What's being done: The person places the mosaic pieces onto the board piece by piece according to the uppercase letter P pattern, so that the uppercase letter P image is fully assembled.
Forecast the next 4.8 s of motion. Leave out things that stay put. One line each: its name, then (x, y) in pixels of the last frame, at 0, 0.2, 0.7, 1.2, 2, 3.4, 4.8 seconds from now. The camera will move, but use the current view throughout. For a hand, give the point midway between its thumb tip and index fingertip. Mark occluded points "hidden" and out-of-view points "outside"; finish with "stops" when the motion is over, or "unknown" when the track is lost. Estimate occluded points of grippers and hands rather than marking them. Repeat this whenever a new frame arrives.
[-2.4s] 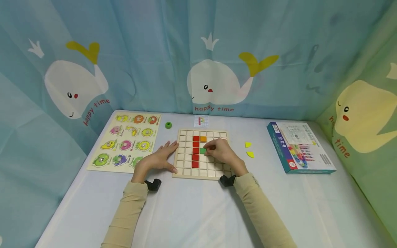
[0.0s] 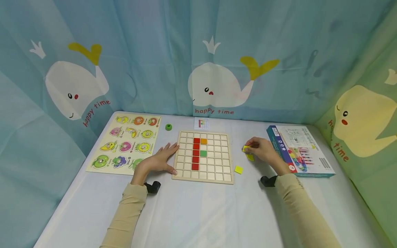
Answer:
yellow quarter-circle tile: (246, 148) (243, 148) (229, 151) (216, 152) (210, 153) stops
right hand: (253, 148) (251, 148) (239, 150) (224, 151) (219, 150) (255, 152) (245, 165)

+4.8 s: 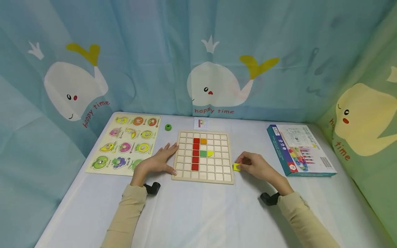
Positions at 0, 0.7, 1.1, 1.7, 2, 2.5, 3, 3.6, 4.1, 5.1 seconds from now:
yellow square tile: (236, 167) (223, 149) (216, 146) (211, 147) stops
yellow quarter-circle tile: (251, 157) (251, 157) (251, 157) (251, 157) (251, 157) (251, 157) (251, 157) (250, 155) (243, 151) (223, 146)
right hand: (246, 165) (232, 148) (225, 146) (219, 147) (222, 146) (237, 146) (256, 152) (258, 156) (251, 152) (231, 146)

